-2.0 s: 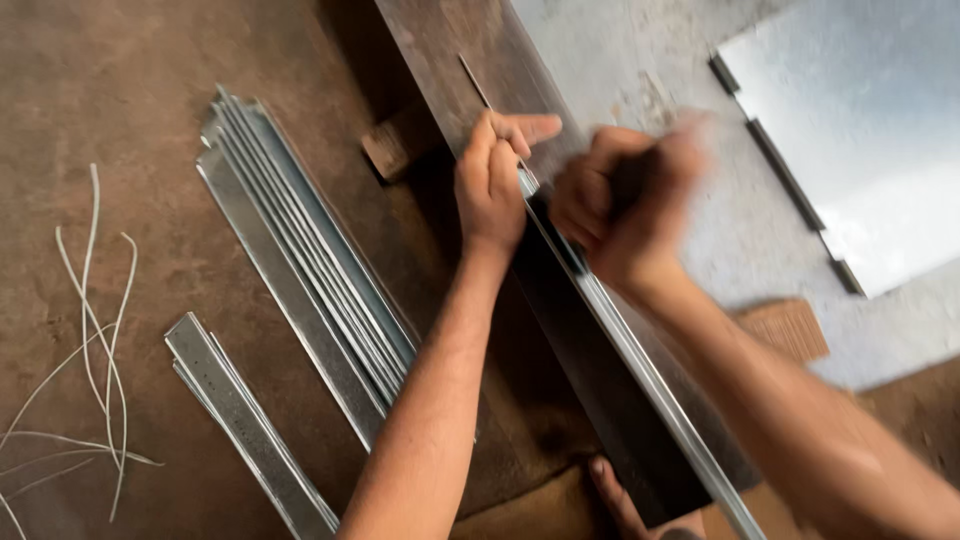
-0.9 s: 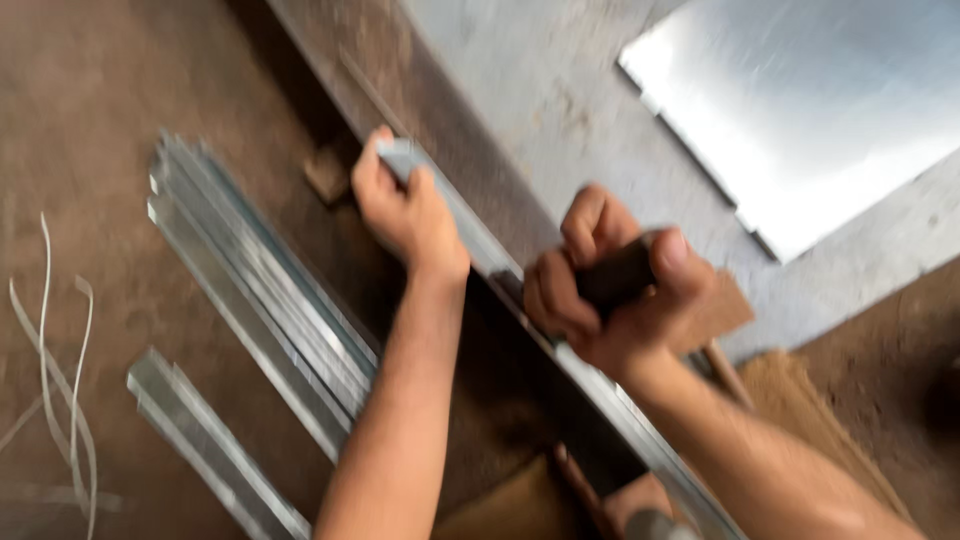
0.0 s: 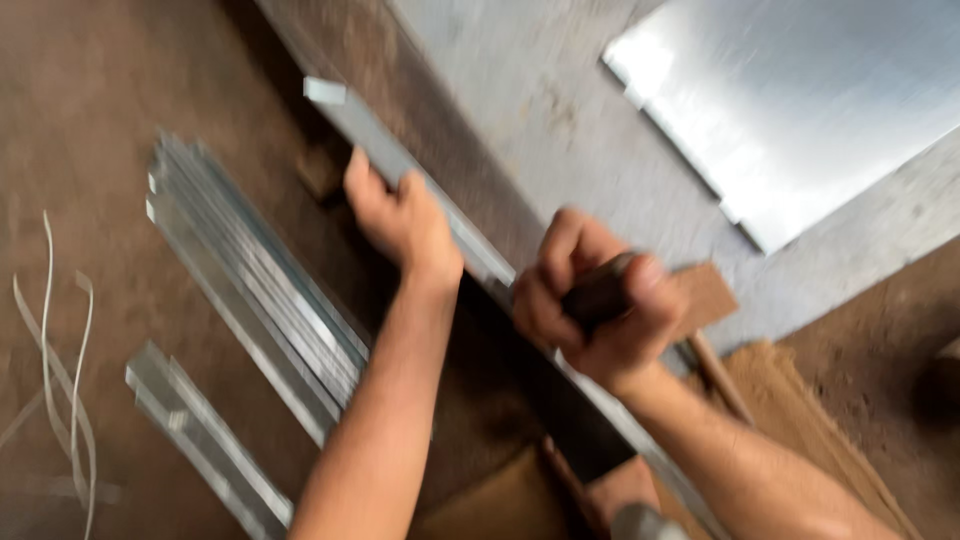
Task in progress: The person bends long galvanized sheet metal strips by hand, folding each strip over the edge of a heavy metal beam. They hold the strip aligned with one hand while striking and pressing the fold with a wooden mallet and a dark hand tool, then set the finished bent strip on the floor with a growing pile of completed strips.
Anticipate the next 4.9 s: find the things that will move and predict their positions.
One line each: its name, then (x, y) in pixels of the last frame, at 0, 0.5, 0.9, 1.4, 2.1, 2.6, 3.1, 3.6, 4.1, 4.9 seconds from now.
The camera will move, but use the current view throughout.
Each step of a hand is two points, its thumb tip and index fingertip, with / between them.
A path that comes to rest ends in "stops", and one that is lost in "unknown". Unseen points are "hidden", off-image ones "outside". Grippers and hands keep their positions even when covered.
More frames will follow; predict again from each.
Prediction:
long galvanized metal strip: (492, 273) (494, 281) (464, 238) (451, 226) (459, 303) (488, 338) (522, 326) (544, 296) (558, 289) (541, 280)
thin metal rod: hidden hidden hidden hidden (474, 283) (504, 310) (535, 302) (561, 273) (545, 239) (539, 234)
wooden mallet: (698, 307) (698, 307) (698, 307) (698, 307) (698, 307) (698, 307) (698, 307) (696, 225) (446, 67) (490, 153)
dark steel chisel tool: (588, 300) (592, 305) (620, 316) (670, 364) (828, 404) (837, 491) (821, 451) stops
left hand: (411, 176)/(372, 139) (472, 236)/(425, 208) (418, 179)/(376, 139) (403, 153)/(361, 115) (421, 265)/(355, 250) (418, 218)/(349, 198) (389, 160)/(342, 139) (401, 158)/(411, 167) (418, 155)/(428, 160) (388, 128)/(399, 130)
right hand: (634, 253)/(559, 275) (661, 257)/(586, 288) (668, 281)/(592, 298) (733, 335)/(646, 352) (787, 388)/(783, 398) (723, 490)/(733, 494) (746, 431)/(755, 436) (766, 332)/(782, 333) (595, 179)/(585, 130) (659, 275)/(649, 211)

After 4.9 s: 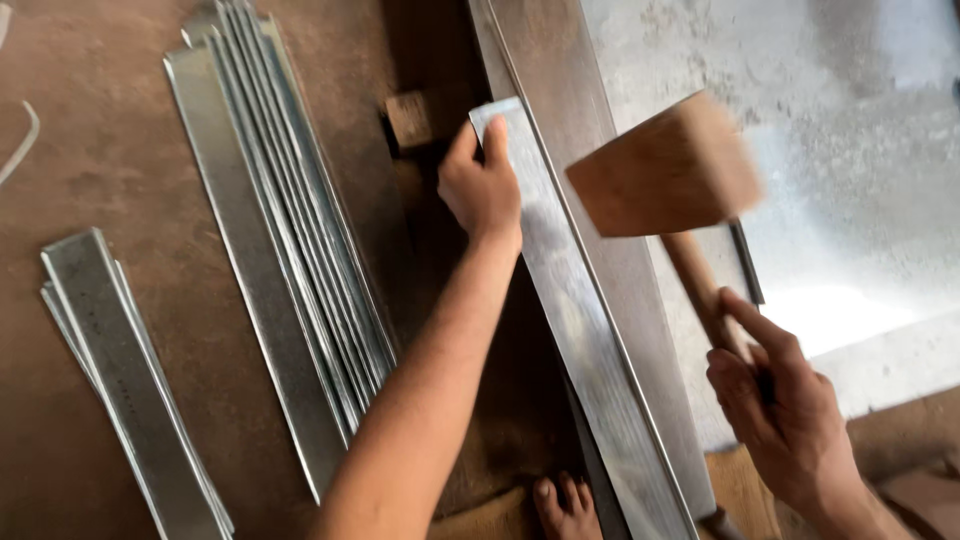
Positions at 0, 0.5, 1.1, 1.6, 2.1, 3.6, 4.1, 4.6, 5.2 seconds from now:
long galvanized metal strip: (578, 322) (592, 351) (563, 295) (603, 375) (484, 425) outside (41, 381) outside outside
thin metal rod: (593, 278) (590, 316) (570, 304) (552, 301) hidden (505, 214) (582, 155) (598, 172) (568, 184)
wooden mallet: (672, 195) (707, 347) (728, 488) (750, 436) stops
left hand: (494, 113)/(495, 119) (502, 134)/(462, 131) (479, 170)/(464, 166) (497, 221)/(460, 185) (421, 174)/(385, 166) (369, 475)/(343, 474) (127, 360)/(102, 350) (16, 411)/outside (38, 385)/(15, 403)
right hand: (710, 361)/(718, 299) (734, 474)/(749, 415) outside/(758, 524) outside/(668, 531) (584, 469)/(596, 466) (526, 422)/(529, 408) (544, 428)/(543, 405) stops

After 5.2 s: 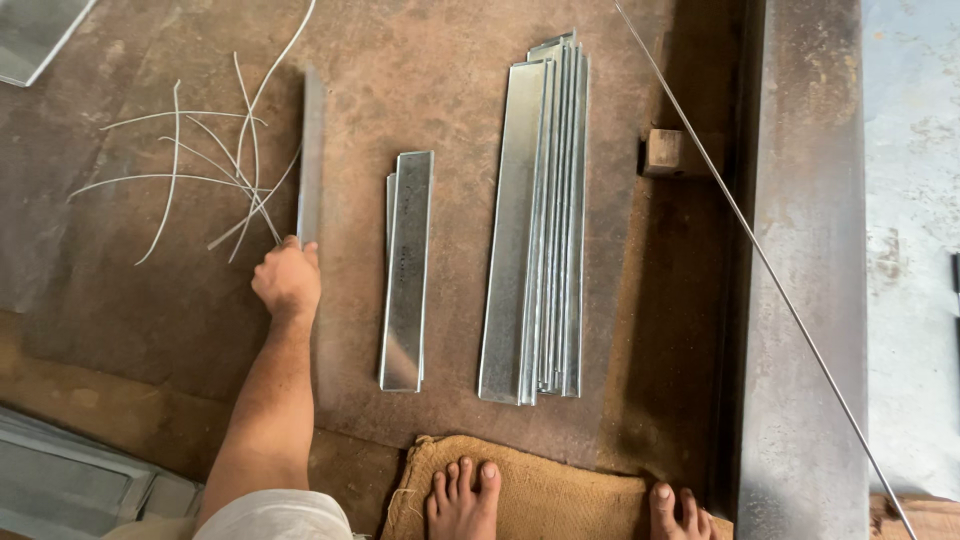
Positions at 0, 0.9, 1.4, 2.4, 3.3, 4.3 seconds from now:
long galvanized metal strip: (309, 233) (402, 245) (371, 218) stops
long galvanized metal strip: (511, 233) (511, 233) (511, 233) (782, 324) (775, 264) (765, 289)
thin metal rod: (762, 258) (731, 272) (783, 343) (687, 331) (730, 345) (723, 357)
wooden mallet: (907, 519) (907, 519) (907, 519) (907, 519) outside outside
left hand: (316, 243)/(298, 249) (424, 268)/(386, 226) (458, 237)/(435, 212) (770, 341)/(720, 273) (756, 319)/(744, 256) (751, 311)/(744, 253)
right hand: (647, 486)/(655, 457) (633, 506)/(646, 465) (629, 498)/(652, 475) (609, 512)/(606, 474) outside outside

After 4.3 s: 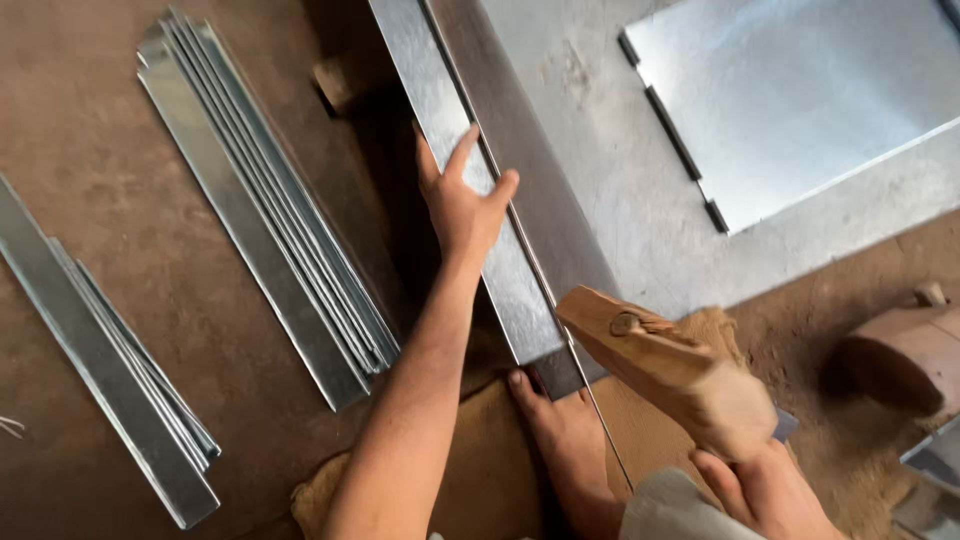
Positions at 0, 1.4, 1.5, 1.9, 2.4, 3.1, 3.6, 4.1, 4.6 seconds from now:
long galvanized metal strip: (465, 168) (457, 155) (457, 160) (444, 147) (486, 212) (496, 214) (494, 219) (496, 224) (505, 230)
thin metal rod: (518, 225) (511, 211) (513, 221) (498, 208) (509, 187) (515, 180) (510, 169) (506, 168) (524, 196)
wooden mallet: (675, 375) (615, 283) (664, 296) (611, 334) (593, 173) outside outside outside outside
left hand: (513, 174)/(477, 128) (513, 177)/(475, 126) (513, 176)/(474, 126) (506, 177)/(466, 127) (521, 179)/(477, 143) (529, 171)/(486, 127) (531, 174)/(491, 126) (531, 179)/(490, 132) (576, 272)/(531, 217)
right hand: (682, 444)/(691, 422) (655, 403)/(656, 429) (658, 400)/(656, 426) (677, 451)/(676, 413) (641, 270)/(638, 288) (523, 47)/(530, 104) (554, 103)/(558, 152) (523, 59)/(530, 103) (582, 136)/(584, 171)

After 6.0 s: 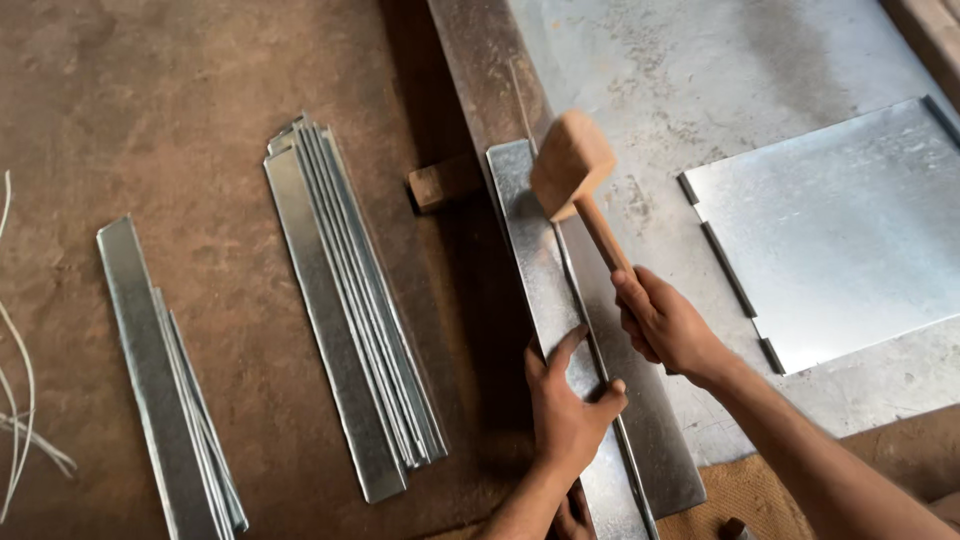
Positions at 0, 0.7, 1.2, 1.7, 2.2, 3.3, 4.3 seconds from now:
long galvanized metal strip: (562, 342) (564, 316) (562, 309) (564, 316) (574, 332) (540, 245) (535, 248)
thin metal rod: (579, 305) (580, 292) (581, 286) (584, 293) (593, 309) (571, 274) (582, 309)
wooden mallet: (579, 183) (598, 171) (606, 210) (637, 260) (628, 237) (644, 192) (639, 291)
left hand: (619, 391)/(582, 329) (605, 316)/(564, 263) (637, 414)/(594, 344) (639, 433)/(597, 364) (652, 484)/(613, 402) (618, 376)/(580, 317) (642, 448)/(553, 383)
right hand: (629, 280)/(629, 312) (630, 270)/(633, 303) (654, 326)/(653, 369) (683, 389)/(683, 427) (677, 351)/(667, 380) (680, 316)/(682, 355) (692, 434)/(705, 455)

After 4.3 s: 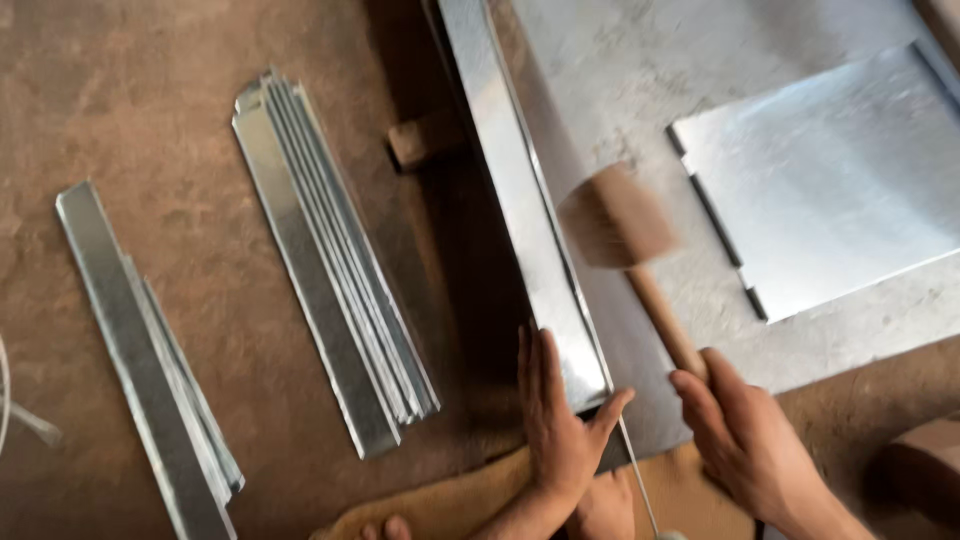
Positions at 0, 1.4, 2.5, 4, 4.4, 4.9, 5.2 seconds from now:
long galvanized metal strip: (522, 202) (534, 201) (537, 175) (539, 174) (558, 211) (557, 232) (563, 252)
thin metal rod: (570, 262) (578, 267) (585, 239) (606, 278) (606, 282) (595, 269) (599, 270)
wooden mallet: (627, 243) (639, 101) (609, 105) (697, 305) (702, 319) (776, 264) (707, 257)
left hand: (630, 395)/(543, 337) (644, 401)/(550, 322) (597, 333)/(535, 213) (600, 346)/(538, 212) (611, 376)/(552, 233) (605, 352)/(539, 256) (599, 370)/(553, 233)
right hand: (678, 379)/(691, 399) (647, 225)/(642, 255) (642, 192)/(635, 232) (737, 446)/(728, 466) (714, 445)/(717, 470) (751, 405)/(737, 420) (717, 389)/(708, 412)

